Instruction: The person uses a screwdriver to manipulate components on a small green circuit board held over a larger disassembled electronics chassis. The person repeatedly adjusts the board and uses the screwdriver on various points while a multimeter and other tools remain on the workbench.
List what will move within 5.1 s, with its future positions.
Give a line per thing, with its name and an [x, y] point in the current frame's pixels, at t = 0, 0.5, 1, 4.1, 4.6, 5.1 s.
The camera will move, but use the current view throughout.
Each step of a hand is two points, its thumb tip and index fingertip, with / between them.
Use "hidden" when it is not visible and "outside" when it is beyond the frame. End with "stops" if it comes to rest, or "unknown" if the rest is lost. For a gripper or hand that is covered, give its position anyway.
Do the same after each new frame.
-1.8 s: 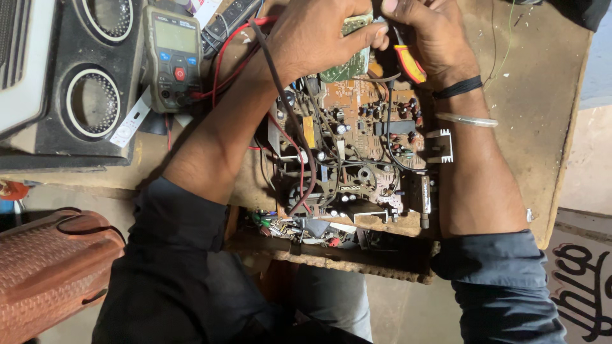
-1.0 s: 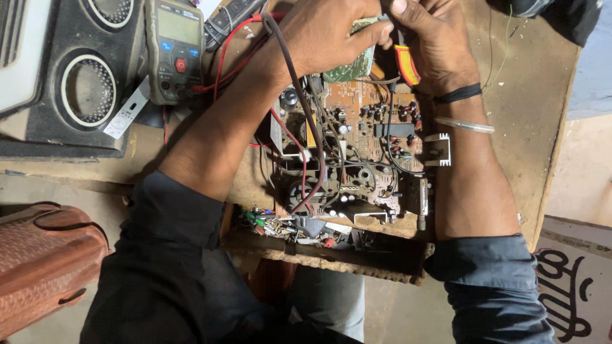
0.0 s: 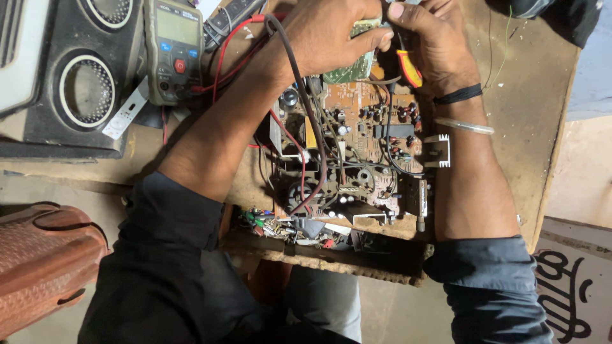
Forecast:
small green circuit board: [350, 59] [350, 58] [349, 59] outside [343, 1] [343, 12]
red and yellow screwdriver: [406, 61] [404, 59] [408, 59] hidden outside outside
left hand: [388, 37]/[378, 33] [393, 27]/[381, 36] [387, 33]/[380, 32] outside outside outside

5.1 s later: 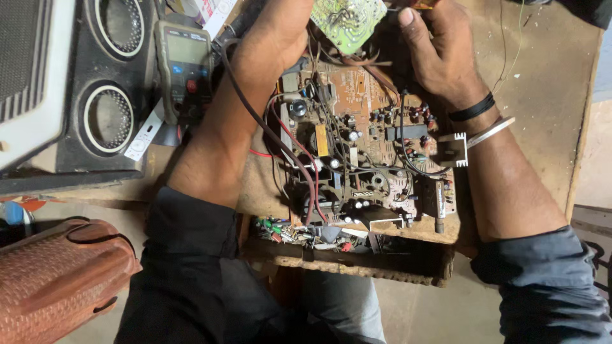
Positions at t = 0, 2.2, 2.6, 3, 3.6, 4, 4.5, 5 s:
small green circuit board: [348, 19] [368, 39] [362, 57] [361, 57] [361, 57] [362, 52] stops
red and yellow screwdriver: [417, 4] [455, 30] [477, 33] [461, 38] [438, 47] [425, 41] [410, 33] [393, 25]
left hand: outside [373, 66]/[363, 28] [370, 49]/[359, 29] [371, 49]/[364, 27] [372, 49]/[357, 23] [373, 35]/[364, 17] [369, 35]/[363, 36] [372, 35]/[371, 25]
right hand: [409, 16]/[405, 15] [403, 38]/[405, 38] [438, 41]/[437, 38] [424, 34]/[425, 31] [436, 55]/[424, 37] [428, 32]/[432, 29] [407, 35]/[406, 24] [408, 29]/[404, 28]

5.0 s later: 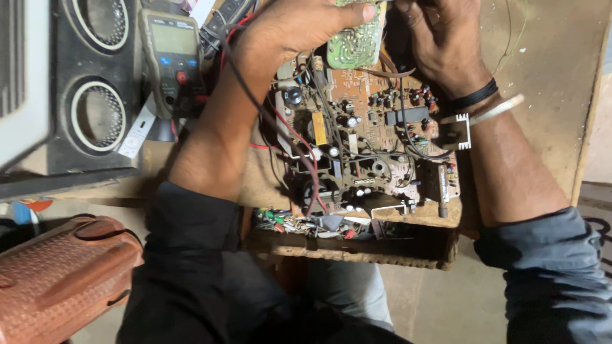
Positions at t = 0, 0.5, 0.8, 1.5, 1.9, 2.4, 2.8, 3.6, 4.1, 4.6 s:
left hand: [372, 14]/[371, 3] [373, 12]/[375, 9] [372, 16]/[372, 14] [367, 16]/[362, 16] [369, 14]/[364, 15] [367, 16]/[362, 16] [367, 16]/[362, 16] [368, 16]/[367, 11] [370, 15]/[372, 1] [368, 18]/[369, 3]

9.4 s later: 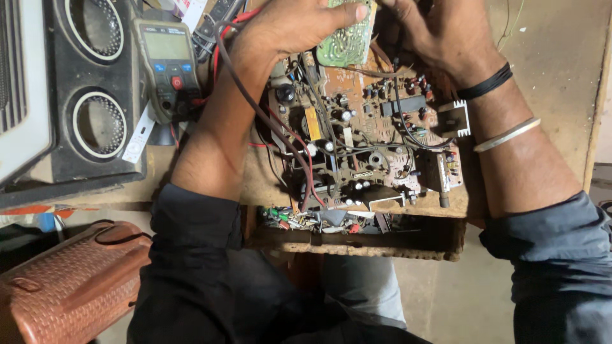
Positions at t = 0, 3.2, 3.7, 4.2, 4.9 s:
left hand: [362, 16]/outside [358, 22]/[357, 0] [360, 18]/[358, 0] [362, 19]/outside [363, 36]/[367, 13]

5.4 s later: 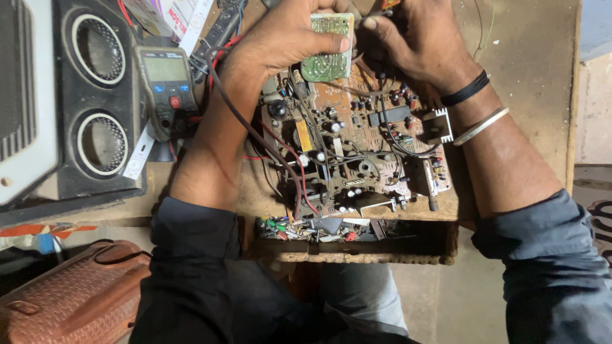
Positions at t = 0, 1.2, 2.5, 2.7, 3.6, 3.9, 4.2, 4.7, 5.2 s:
small green circuit board: [329, 50] [319, 61] [329, 51] [326, 65] [321, 53] [323, 57] [329, 52] [329, 56] [331, 60]
red and yellow screwdriver: [386, 5] outside [377, 6] [376, 8] [375, 40] [373, 31] [376, 25] [384, 29] [415, 16]
left hand: [347, 49]/[351, 28] [338, 41]/[338, 33] outside [344, 1]/[341, 10] outside/[327, 21] outside/[322, 23] outside/[324, 23] outside/[324, 23] [362, 3]/[322, 26]
right hand: [369, 27]/[382, 24] [375, 26]/outside [362, 24]/[359, 8] [356, 26]/[361, 16] [354, 48]/[370, 41] [354, 53]/[367, 41] [352, 50]/[366, 40] [359, 49]/[368, 41] [373, 40]/[380, 35]

